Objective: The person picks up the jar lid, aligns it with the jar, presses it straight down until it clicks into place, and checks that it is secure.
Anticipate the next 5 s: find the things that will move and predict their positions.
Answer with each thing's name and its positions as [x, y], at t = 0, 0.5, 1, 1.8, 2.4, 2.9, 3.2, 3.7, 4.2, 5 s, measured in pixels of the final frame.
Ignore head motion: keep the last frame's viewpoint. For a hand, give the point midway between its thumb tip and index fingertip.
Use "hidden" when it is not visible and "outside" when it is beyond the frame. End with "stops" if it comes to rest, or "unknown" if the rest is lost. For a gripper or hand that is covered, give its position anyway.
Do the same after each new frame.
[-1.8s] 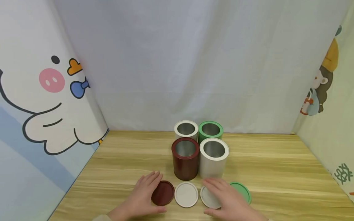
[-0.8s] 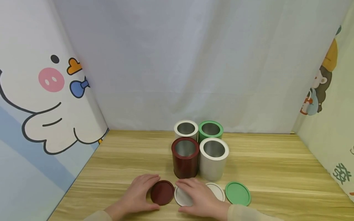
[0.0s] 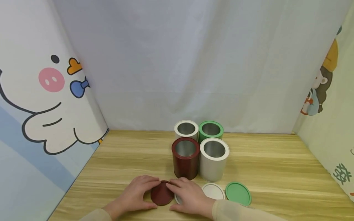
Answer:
dark red round lid: [162, 193] [162, 193] [162, 193] [162, 194] [163, 190] [165, 188] [167, 185] [174, 179] [181, 171] [187, 156]
left hand: [159, 188] [159, 190] [159, 190] [158, 189] [158, 185] [159, 184] [161, 181] [167, 176] [173, 168] [179, 154]
right hand: [166, 190] [165, 189] [165, 189] [165, 189] [167, 185] [169, 182] [171, 180] [177, 174] [183, 166] [190, 153]

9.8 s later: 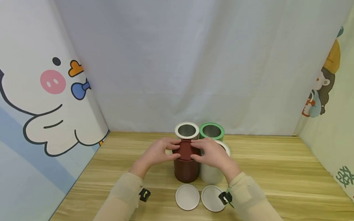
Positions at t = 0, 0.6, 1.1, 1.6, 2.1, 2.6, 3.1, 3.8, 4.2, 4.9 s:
left hand: [178, 148] [178, 149] [178, 149] [178, 149] [178, 149] [178, 149] [178, 149] [178, 149] [178, 148] [177, 156]
right hand: [189, 148] [188, 148] [188, 148] [188, 148] [188, 148] [188, 148] [188, 149] [188, 148] [189, 149] [199, 158]

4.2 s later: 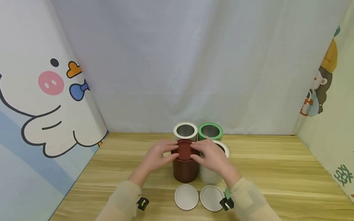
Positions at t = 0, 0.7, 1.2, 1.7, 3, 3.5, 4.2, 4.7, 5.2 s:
left hand: [177, 148] [175, 156] [174, 166] [179, 183] [181, 192] stops
right hand: [188, 149] [197, 158] [200, 169] [198, 184] [190, 193] stops

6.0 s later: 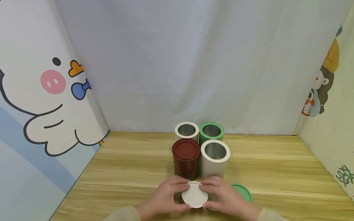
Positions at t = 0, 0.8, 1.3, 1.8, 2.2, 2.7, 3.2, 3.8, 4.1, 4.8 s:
white round lid: [195, 195] [199, 188] [202, 182] [206, 175] [209, 169] [213, 162] [215, 153] stops
left hand: [188, 191] [191, 186] [193, 180] [197, 173] [200, 168] [203, 160] [205, 152] [207, 147] stops
right hand: [197, 191] [201, 185] [204, 179] [207, 173] [210, 167] [212, 160] [215, 152] [216, 147] stops

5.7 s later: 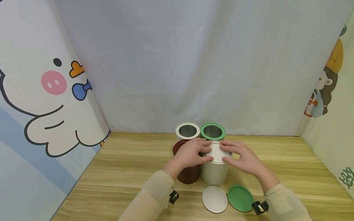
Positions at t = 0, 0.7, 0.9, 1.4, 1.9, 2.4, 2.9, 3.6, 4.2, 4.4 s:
left hand: [208, 151] [208, 151] [208, 152] [208, 152] [208, 152] [208, 152] [208, 152] [208, 153] [209, 161] [208, 165]

